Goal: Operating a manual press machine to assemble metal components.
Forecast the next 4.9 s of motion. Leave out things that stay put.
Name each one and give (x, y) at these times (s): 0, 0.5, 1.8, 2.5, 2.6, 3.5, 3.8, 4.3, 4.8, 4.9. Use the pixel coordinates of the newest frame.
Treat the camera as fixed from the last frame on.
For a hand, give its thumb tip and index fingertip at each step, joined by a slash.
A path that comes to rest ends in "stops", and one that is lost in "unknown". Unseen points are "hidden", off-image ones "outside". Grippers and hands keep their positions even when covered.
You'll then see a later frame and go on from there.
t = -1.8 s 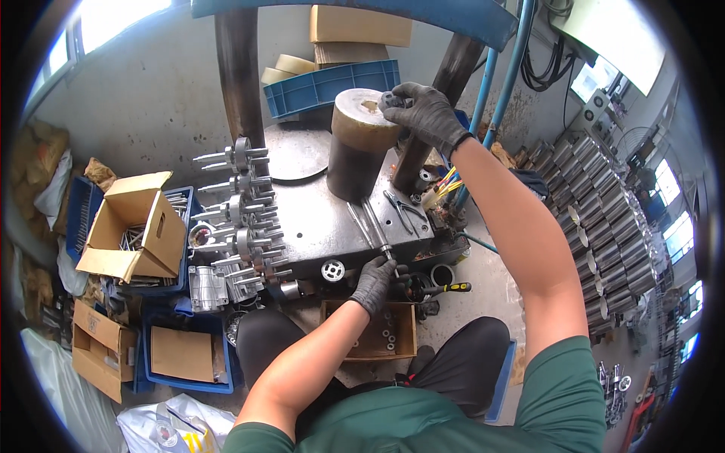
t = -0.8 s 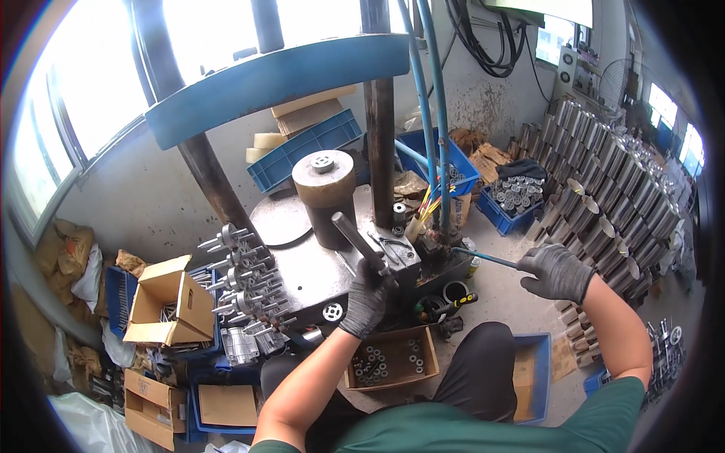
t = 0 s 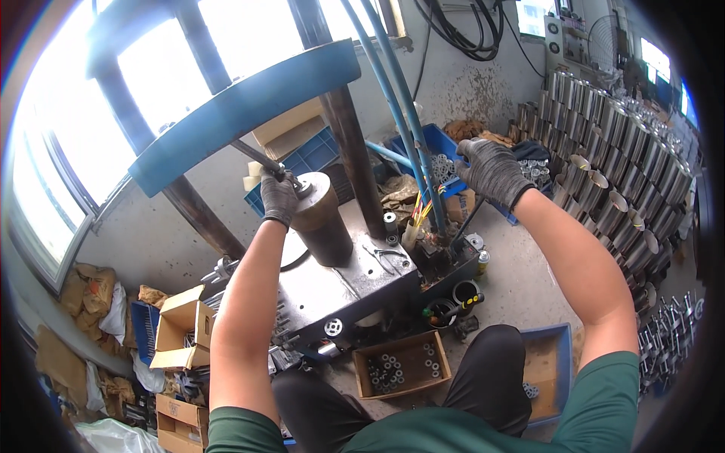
blue press lever with ball knob: (472, 211) (475, 217) (496, 286) (482, 218) (487, 235) (496, 283) (497, 282) (496, 277) stops
steel tube sleeve: (257, 156) (276, 135) (276, 140) (276, 138) (272, 137) (276, 144) (276, 148) (281, 150) stops
left hand: (290, 174)/(281, 163) (296, 173)/(291, 156) (296, 168)/(293, 159) (298, 170)/(294, 161) (294, 171)/(291, 164) (296, 171)/(292, 164) (288, 178)/(288, 167) (294, 175)/(295, 165) stops
right hand: (460, 163)/(464, 155) (467, 168)/(468, 157) (510, 326)/(516, 324) (475, 164)/(468, 147) (491, 207)/(482, 191) (515, 328)/(510, 321) (515, 330)/(515, 326) (518, 320)/(512, 311) (517, 310)/(510, 301) (517, 304)/(510, 294)

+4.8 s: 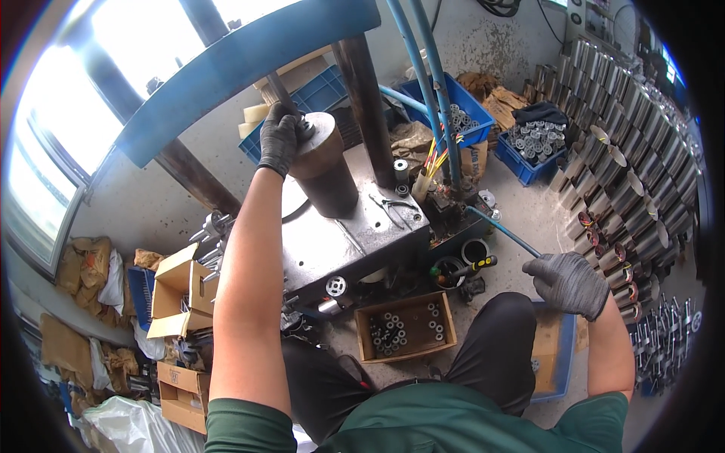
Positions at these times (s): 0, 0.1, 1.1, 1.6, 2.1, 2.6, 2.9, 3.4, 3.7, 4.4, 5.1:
blue press lever with ball knob: (513, 237) (512, 236) (498, 167) (507, 184) (512, 216) (500, 220) (502, 220) (506, 220) (506, 223) (518, 224) (518, 224)
round slotted metal disc: (306, 131) (308, 131) (361, 197) (390, 268) (300, 285) (219, 252) (211, 240) stops
steel shaft with collar: hidden hidden hidden (389, 273) (291, 286) (212, 257) (207, 244) stops
steel tube sleeve: (279, 92) (281, 93) (334, 176) (364, 230) stops
left hand: (294, 118)/(298, 108) (296, 118)/(299, 108) (358, 191)/(356, 181) (381, 247)/(392, 252) (281, 261)/(283, 258) (206, 242)/(212, 238) (210, 241)/(205, 232) (212, 242)/(210, 233) (206, 247)/(200, 236) (257, 279)/(252, 262) (356, 258)/(358, 243)
right hand: (538, 283)/(531, 271) (538, 276)/(532, 264) (467, 94)/(486, 93) (497, 132)/(509, 124) (531, 207)/(534, 192) (518, 224)/(520, 204) (520, 233)/(523, 211) (528, 237)/(531, 216) (526, 246)/(529, 222) (431, 313)/(431, 303) (411, 338)/(412, 329)

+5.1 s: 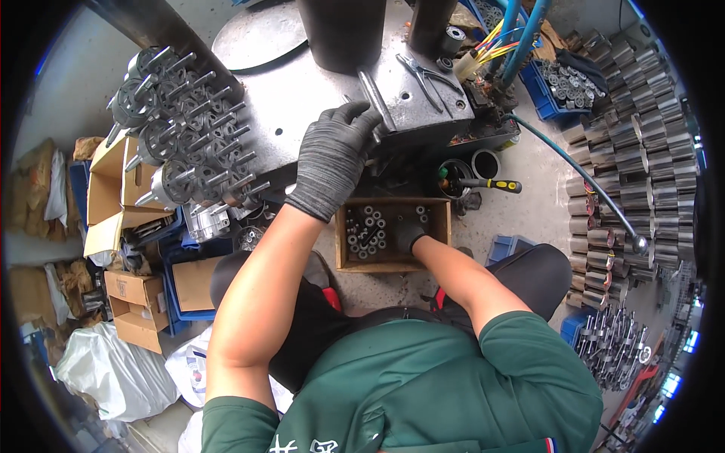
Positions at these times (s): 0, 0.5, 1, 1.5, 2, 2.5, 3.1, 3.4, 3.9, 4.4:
slim steel shaft: (368, 104) (324, 107) (395, 169) (426, 193) (418, 198) (409, 165) (406, 180) (417, 165) (411, 159) (404, 148)
round slotted metal disc: (331, 174) (331, 174) (331, 174) (331, 174) (331, 174) (331, 174) (383, 94) (431, 29) outside outside
small metal ring: hidden hidden (419, 177) (431, 168) (424, 174) (414, 176) (409, 179) (417, 162) (409, 150) (403, 141)
left hand: (365, 137)/(373, 116) (344, 120)/(338, 105) (416, 194)/(417, 173) (430, 227)/(426, 215) (423, 217)/(421, 197) (423, 202)/(410, 149) (418, 182)/(415, 172) (425, 166)/(423, 158) (420, 157)/(413, 145) (417, 153)/(412, 143)
right hand: (389, 241)/(391, 229) (392, 235)/(395, 232) (422, 193)/(409, 174) (445, 166)/(434, 146) (428, 170)/(410, 161) (390, 187)/(377, 174) (431, 192)/(430, 182) (445, 47)/(449, 36) outside outside

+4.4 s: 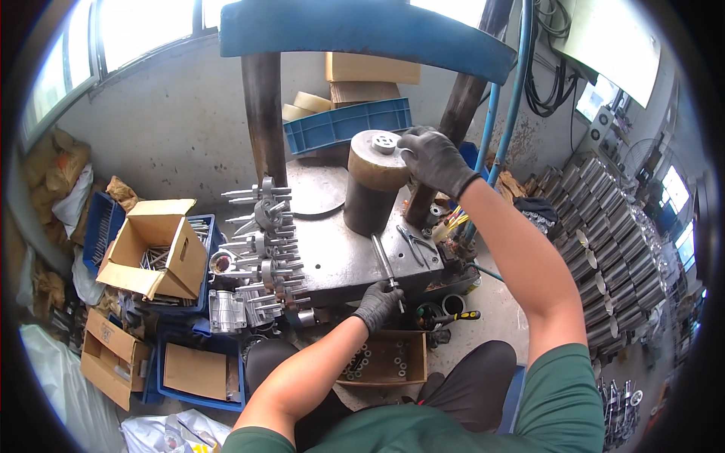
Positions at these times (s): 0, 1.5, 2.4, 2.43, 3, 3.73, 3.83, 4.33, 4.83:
blue press lever with ball knob: (492, 274) (501, 244) (498, 284) (496, 284) (494, 310) (498, 307) (501, 299) (511, 256) (496, 305)
steel tube sleeve: (382, 256) (352, 79) (364, 74) (364, 72) (364, 69) (367, 84) stops
slim steel shaft: (395, 289) (369, 130) (376, 132) stops
left hand: (404, 292)/(400, 286) (374, 118)/(369, 109) (383, 119)/(380, 111) (383, 119)/(380, 112) (383, 119)/(380, 111) (385, 128)/(382, 116) stops
right hand: (407, 152)/(405, 148) (533, 196)/(536, 188) (525, 310)/(525, 298) (523, 312)/(523, 300) (510, 357)/(516, 357) (516, 351)/(519, 347) (523, 338)/(525, 330) (547, 218)/(547, 204) (515, 351)/(514, 347)

